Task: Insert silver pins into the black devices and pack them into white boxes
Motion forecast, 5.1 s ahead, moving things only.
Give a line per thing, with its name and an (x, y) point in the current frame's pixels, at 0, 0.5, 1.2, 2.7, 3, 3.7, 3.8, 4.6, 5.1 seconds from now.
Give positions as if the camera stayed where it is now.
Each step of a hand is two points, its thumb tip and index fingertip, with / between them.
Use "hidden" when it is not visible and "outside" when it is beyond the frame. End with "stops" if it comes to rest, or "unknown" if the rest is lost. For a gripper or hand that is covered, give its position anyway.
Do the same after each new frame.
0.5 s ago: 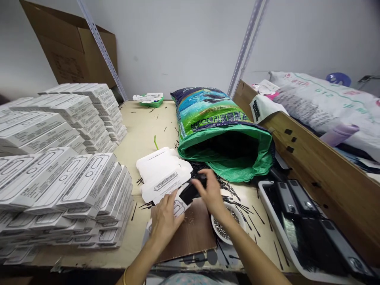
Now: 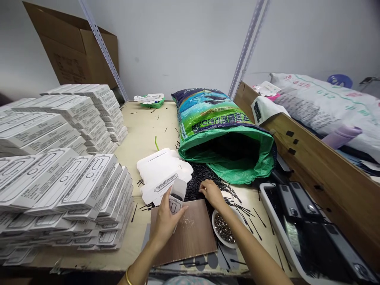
green and blue woven sack: (221, 132) (221, 132) (221, 132) (214, 129) (214, 130) (214, 128) (215, 128) (212, 133) (214, 134)
left hand: (183, 205)/(171, 188) (186, 209)/(180, 191) (179, 206)/(172, 192) (194, 127)/(189, 124) (188, 130)/(187, 127) (191, 140)/(194, 141) (196, 139)/(197, 132) (187, 127)/(187, 134) (202, 153)/(206, 151)
right hand: (201, 189)/(201, 190) (189, 193)/(191, 185) (176, 209)/(172, 202) (230, 197)/(225, 199) (226, 197)/(222, 199) (216, 126)/(219, 118) (219, 122)/(221, 122) (209, 167)/(207, 169) (216, 178)/(213, 175)

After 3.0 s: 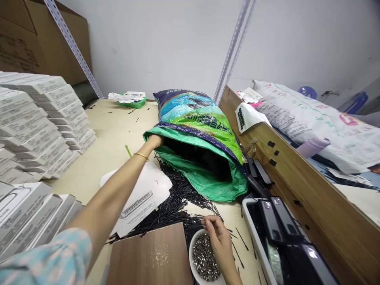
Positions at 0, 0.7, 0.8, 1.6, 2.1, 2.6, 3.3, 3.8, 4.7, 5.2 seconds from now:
black device: hidden hidden hidden hidden hidden hidden (158, 225) (149, 236) (166, 257) (173, 236)
left hand: (168, 139)/(167, 135) (170, 151)/(174, 152) (176, 151)/(177, 142) (166, 136)/(166, 144) (182, 168)/(187, 164) (181, 170)/(186, 167) (145, 223)/(151, 221) (136, 242)/(140, 232) (165, 276)/(163, 257) (136, 223)/(136, 204)
right hand: (207, 223)/(203, 224) (199, 135)/(203, 126) (203, 131)/(205, 131) (191, 181)/(189, 182) (197, 196)/(195, 193) (206, 255)/(201, 255) (204, 252)/(203, 248) (170, 263)/(169, 254) (193, 247)/(190, 244) (158, 208)/(162, 198)

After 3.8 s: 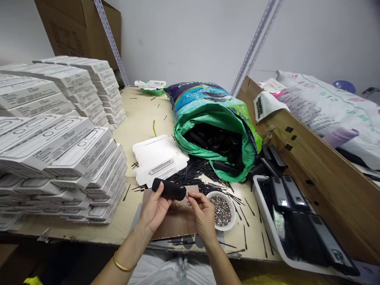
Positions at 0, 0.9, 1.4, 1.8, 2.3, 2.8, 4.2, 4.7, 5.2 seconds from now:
black device: (169, 189) (183, 202) (187, 193) (187, 193) (187, 193) (187, 193) (189, 175) (173, 186) hidden
white printed box: (161, 168) (161, 168) (163, 168) (166, 190) (174, 216) (175, 227) (174, 197) (172, 189) (178, 191)
left hand: (162, 184)/(165, 179) (186, 203)/(185, 193) (158, 179)/(159, 165) (172, 182)/(182, 182) (183, 202)/(177, 185) (182, 197)/(171, 184) (179, 201)/(176, 180) (178, 192)/(171, 172) (182, 195)/(176, 173)
right hand: (189, 197)/(188, 195) (207, 192)/(204, 192) (176, 171)/(180, 165) (183, 166)/(190, 167) (188, 184)/(189, 187) (184, 189)/(186, 185) (193, 171)/(197, 157) (201, 179)/(201, 181) (184, 188)/(180, 184)

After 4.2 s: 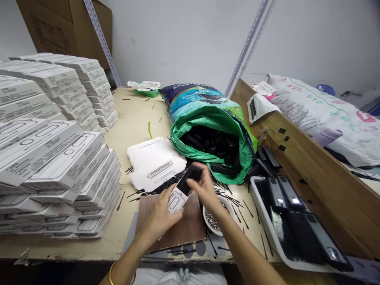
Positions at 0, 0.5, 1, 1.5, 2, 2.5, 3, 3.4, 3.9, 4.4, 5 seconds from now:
black device: (189, 180) (172, 192) hidden hidden hidden hidden hidden hidden hidden hidden hidden
black device: hidden hidden hidden hidden hidden hidden hidden hidden (195, 175) (177, 198) (174, 198)
white printed box: (173, 204) (171, 197) (178, 199) (173, 199) (167, 198) (46, 147) hidden hidden hidden hidden hidden
left hand: (178, 208)/(175, 186) (178, 199)/(169, 177) (182, 203)/(175, 179) (179, 199)/(167, 182) (174, 203)/(168, 181) (69, 146)/(69, 133) (175, 168)/(177, 159) (197, 138)/(200, 137) (188, 180)/(187, 171) (167, 189)/(172, 187) (167, 192)/(169, 188)
right hand: (193, 177)/(196, 162) (200, 183)/(200, 185) (185, 196)/(181, 191) (176, 199)/(173, 196) (192, 197)/(191, 184) (197, 201)/(195, 196) (213, 204)/(212, 205) (214, 206)/(212, 209) (212, 199)/(211, 199) (197, 205)/(194, 206) (194, 209)/(191, 210)

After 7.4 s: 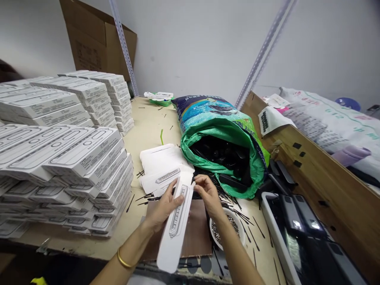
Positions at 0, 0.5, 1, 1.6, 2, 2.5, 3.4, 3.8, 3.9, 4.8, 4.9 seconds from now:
black device: (199, 189) (199, 189) (199, 189) (199, 189) (197, 182) (182, 194) hidden hidden hidden hidden hidden
white printed box: (177, 220) (177, 232) (175, 238) (185, 230) (167, 213) (175, 210) (184, 208) (176, 217) (173, 217) hidden hidden
left hand: (185, 196)/(181, 182) (183, 203)/(180, 197) (184, 206)/(172, 189) (188, 241)/(185, 207) (175, 212)/(166, 196) (181, 209)/(175, 188) (187, 215)/(184, 203) (188, 221)/(173, 196) (186, 222)/(174, 198) (34, 118)/(12, 92) (144, 156)/(144, 140)
right hand: (195, 186)/(196, 185) (186, 196)/(184, 191) (189, 194)/(187, 197) (200, 202)/(197, 205) (198, 186)/(194, 178) (198, 184)/(197, 188) (190, 196)/(193, 188) (185, 206)/(180, 204) (181, 217)/(175, 210) (215, 210)/(212, 210) (215, 216)/(214, 217)

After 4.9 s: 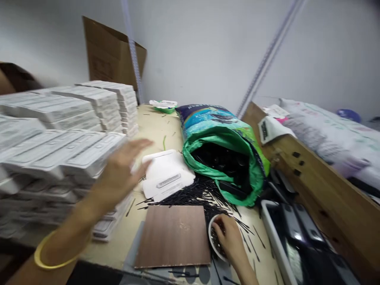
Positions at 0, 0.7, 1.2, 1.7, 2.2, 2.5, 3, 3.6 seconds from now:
black device: hidden (234, 188) (194, 198) (186, 210) (182, 211) (192, 222) (202, 221) hidden
white printed box: (169, 182) (169, 182) (169, 182) (169, 182) (169, 182) (169, 182) (173, 180) (171, 221)
left hand: (151, 159)/(151, 145) (229, 188)/(232, 186) (193, 189)/(193, 186) (181, 203)/(185, 200) (178, 205)/(179, 199) (197, 222)/(196, 213) (168, 192)/(171, 178) (179, 201)/(190, 211)
right hand: (215, 223)/(215, 224) (224, 221)/(221, 221) (217, 218)/(215, 219) (210, 221)/(206, 222) (209, 222)/(209, 215) (221, 212)/(219, 212) (186, 186)/(188, 180) (196, 191)/(200, 189)

